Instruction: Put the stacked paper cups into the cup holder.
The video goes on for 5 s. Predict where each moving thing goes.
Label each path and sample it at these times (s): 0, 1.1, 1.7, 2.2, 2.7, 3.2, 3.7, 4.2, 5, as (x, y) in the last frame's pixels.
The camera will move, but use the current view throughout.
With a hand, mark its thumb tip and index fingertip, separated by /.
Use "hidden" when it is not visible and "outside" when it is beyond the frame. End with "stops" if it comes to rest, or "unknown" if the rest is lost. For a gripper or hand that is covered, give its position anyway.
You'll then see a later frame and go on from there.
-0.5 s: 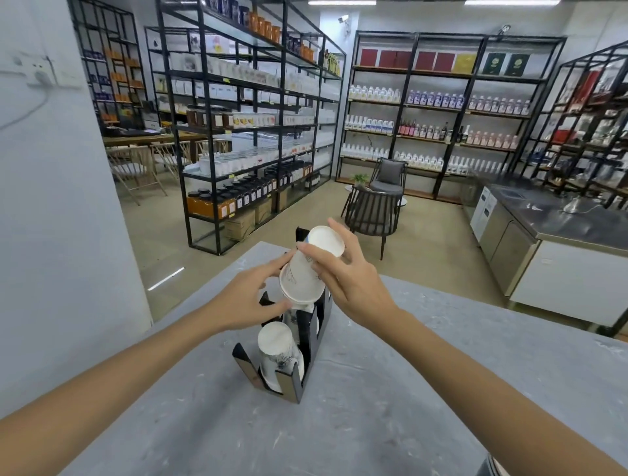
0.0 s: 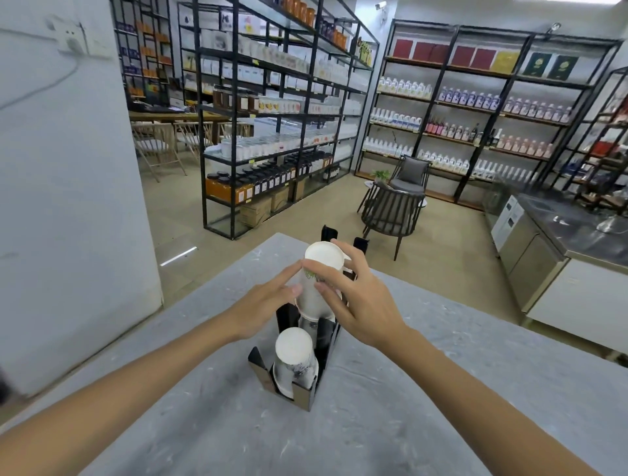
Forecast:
stack of white patterned paper cups: (319, 281) (312, 313) (317, 308) stops
stack of blue paper cups: outside outside outside outside outside (514, 473) (518, 391) (473, 292) (349, 226)
left hand: (302, 283)/(304, 256) (302, 295)/(318, 285) (372, 344)/(390, 306) outside outside (499, 460)/(510, 424) (456, 389)/(450, 346) (413, 293)/(418, 271) (326, 211)/(334, 223)
right hand: (319, 282)/(305, 260) (328, 313)/(310, 304) (423, 360)/(401, 334) outside/(589, 449) outside outside (603, 473)/outside (540, 320)/(579, 261) (354, 211)/(377, 174)

